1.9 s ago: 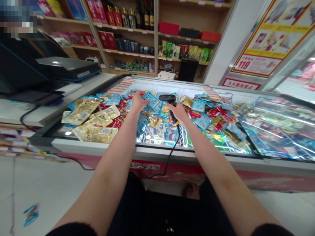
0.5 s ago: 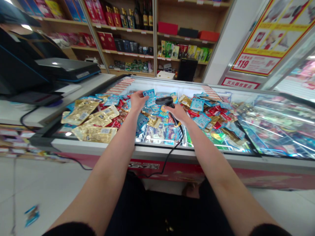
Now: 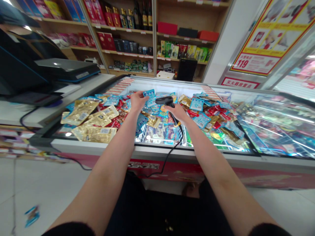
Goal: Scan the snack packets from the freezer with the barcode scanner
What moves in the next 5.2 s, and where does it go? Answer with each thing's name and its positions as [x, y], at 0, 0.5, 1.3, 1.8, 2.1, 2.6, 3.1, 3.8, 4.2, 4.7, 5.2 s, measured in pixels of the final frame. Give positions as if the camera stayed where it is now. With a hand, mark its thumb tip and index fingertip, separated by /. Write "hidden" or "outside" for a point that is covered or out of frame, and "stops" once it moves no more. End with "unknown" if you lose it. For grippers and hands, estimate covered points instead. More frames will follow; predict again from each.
black corded barcode scanner: [168, 102] [184, 101] [197, 101] [172, 101] [160, 101] [161, 103] [162, 101] [163, 101] [163, 101] [162, 101] [165, 101]
blue snack packet: [150, 96] [167, 103] [181, 116] hidden hidden hidden hidden hidden hidden hidden hidden
blue snack packet: hidden hidden hidden hidden hidden [137, 102] [142, 98] [143, 96] [143, 97] [143, 96] [147, 96]
left hand: [150, 98]/[148, 94] [170, 105]/[166, 100] [175, 112]/[176, 109] [149, 106]/[146, 103] [144, 104]/[133, 99] [148, 107]/[130, 99] [141, 101]/[139, 98] [141, 98]/[140, 98] [141, 98]/[141, 98] [141, 97]/[142, 96] [145, 97]/[145, 98]
right hand: [162, 107]/[168, 112] [178, 104]/[182, 108] [191, 104]/[194, 108] [166, 104]/[172, 109] [154, 105]/[161, 108] [157, 107]/[162, 110] [158, 106]/[162, 110] [158, 106]/[163, 110] [158, 106]/[163, 110] [157, 107]/[163, 111] [160, 106]/[165, 109]

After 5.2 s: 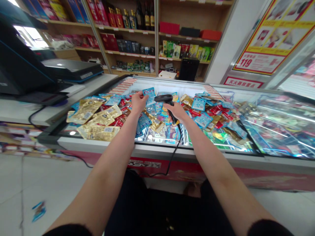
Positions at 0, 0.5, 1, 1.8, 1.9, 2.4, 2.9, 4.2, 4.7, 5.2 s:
black corded barcode scanner: [167, 100] [195, 97] [204, 98] [173, 99] [166, 100] [165, 101] [166, 101] [165, 101] [165, 102] [169, 101]
blue snack packet: [149, 96] [175, 101] [181, 113] hidden hidden hidden hidden hidden hidden hidden
blue snack packet: hidden hidden hidden hidden hidden [148, 105] [147, 97] [147, 96] [148, 96] [155, 96]
left hand: [147, 97]/[147, 97] [172, 100]/[172, 99] [182, 109]/[181, 102] [149, 105]/[144, 100] [152, 109]/[143, 104] [153, 109]/[142, 100] [145, 100]/[145, 98] stops
right hand: [162, 105]/[167, 108] [188, 101]/[192, 105] [198, 101]/[201, 105] [168, 102]/[173, 107] [162, 104]/[167, 109] [161, 106]/[164, 110] [160, 105]/[165, 110] [161, 106]/[165, 111] [161, 107]/[165, 111] [163, 105]/[168, 110]

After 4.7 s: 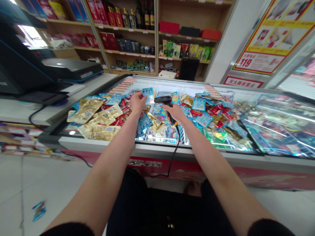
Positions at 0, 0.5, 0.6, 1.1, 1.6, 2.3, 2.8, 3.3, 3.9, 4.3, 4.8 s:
black corded barcode scanner: [166, 102] [169, 100] [173, 100] [201, 99] [205, 98] [193, 98] [165, 99] [169, 99] stops
blue snack packet: [148, 96] [155, 96] [156, 96] [182, 101] [188, 107] hidden hidden hidden hidden hidden hidden
right hand: [162, 106]/[166, 111] [164, 105]/[169, 110] [167, 104]/[172, 109] [195, 101]/[198, 106] [199, 101]/[201, 105] [187, 101]/[191, 105] [159, 103]/[164, 107] [164, 103]/[168, 107] stops

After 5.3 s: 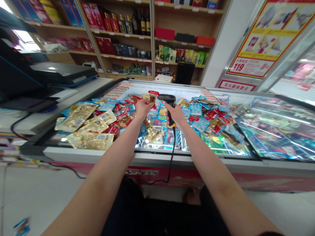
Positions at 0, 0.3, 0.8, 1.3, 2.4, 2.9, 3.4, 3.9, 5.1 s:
black corded barcode scanner: [169, 101] [169, 101] [168, 101] [168, 101] [168, 101] [169, 101] [178, 100] [203, 101] [172, 105]
small red snack packet: [153, 98] [153, 99] [153, 99] [152, 99] [152, 100] [152, 101] [159, 101] [181, 110] hidden
left hand: [152, 104]/[150, 103] [152, 105]/[150, 104] [152, 105]/[150, 104] [152, 105]/[150, 102] [152, 106]/[150, 104] [153, 105]/[150, 104] [159, 103]/[158, 104] [183, 107]/[181, 104] [150, 135]/[144, 119]
right hand: [164, 104]/[167, 109] [163, 104]/[167, 110] [163, 105]/[167, 112] [163, 104]/[167, 109] [163, 104]/[166, 111] [161, 104]/[167, 112] [172, 102]/[176, 107] [197, 101]/[200, 106] [168, 108]/[170, 112]

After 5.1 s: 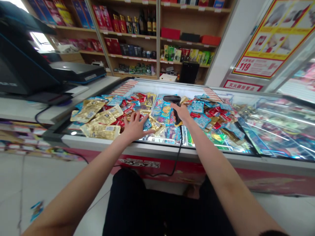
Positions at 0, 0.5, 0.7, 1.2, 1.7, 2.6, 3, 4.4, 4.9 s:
black corded barcode scanner: [175, 102] [174, 101] [175, 101] [175, 100] [176, 98] [174, 100] [174, 100] [209, 97] [218, 100]
gold snack packet: [156, 125] [156, 109] [157, 106] [157, 103] [159, 102] [157, 99] [158, 98] [190, 99] [206, 110]
left hand: [153, 129]/[148, 115] [159, 112]/[154, 103] [162, 109]/[154, 101] [159, 107]/[155, 100] [152, 104]/[155, 99] [157, 96]/[155, 95] [157, 97]/[155, 95] [183, 100]/[182, 93] [198, 108]/[199, 103]
right hand: [171, 104]/[172, 108] [169, 104]/[172, 108] [171, 103]/[173, 107] [170, 102]/[173, 107] [171, 100]/[174, 103] [170, 103]/[173, 108] [169, 103]/[173, 108] [205, 96]/[206, 103] [213, 99]/[214, 106]

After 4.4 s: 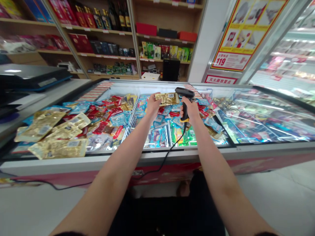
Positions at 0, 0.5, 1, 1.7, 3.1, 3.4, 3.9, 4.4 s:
black corded barcode scanner: [186, 96] [194, 97] [175, 97] [157, 101] [173, 97] stops
gold snack packet: [166, 99] [184, 109] [187, 111] [190, 114] stops
left hand: [162, 101]/[161, 93] [178, 107]/[178, 102] [147, 105]/[148, 100] [130, 109]/[122, 105] [155, 101]/[153, 97] [154, 102]/[152, 99] stops
right hand: [181, 95]/[183, 102] [189, 97]/[192, 104] [170, 99]/[174, 105] [152, 103]/[155, 109] [168, 97]/[171, 103] [167, 97]/[170, 104] stops

